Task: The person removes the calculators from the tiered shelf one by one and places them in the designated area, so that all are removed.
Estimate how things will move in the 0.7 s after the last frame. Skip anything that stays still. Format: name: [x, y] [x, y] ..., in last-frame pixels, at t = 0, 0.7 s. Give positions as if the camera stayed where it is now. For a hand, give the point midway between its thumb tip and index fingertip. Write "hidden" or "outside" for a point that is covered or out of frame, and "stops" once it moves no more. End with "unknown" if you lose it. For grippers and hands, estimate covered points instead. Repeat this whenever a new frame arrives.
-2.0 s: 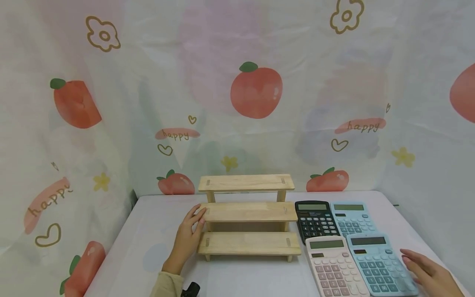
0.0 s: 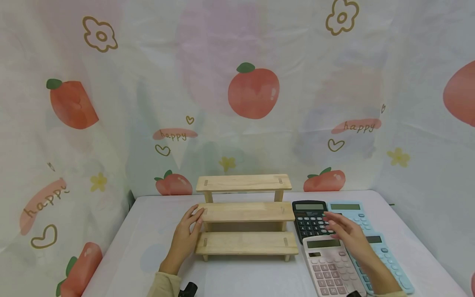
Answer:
right hand: [334, 215] [320, 207]

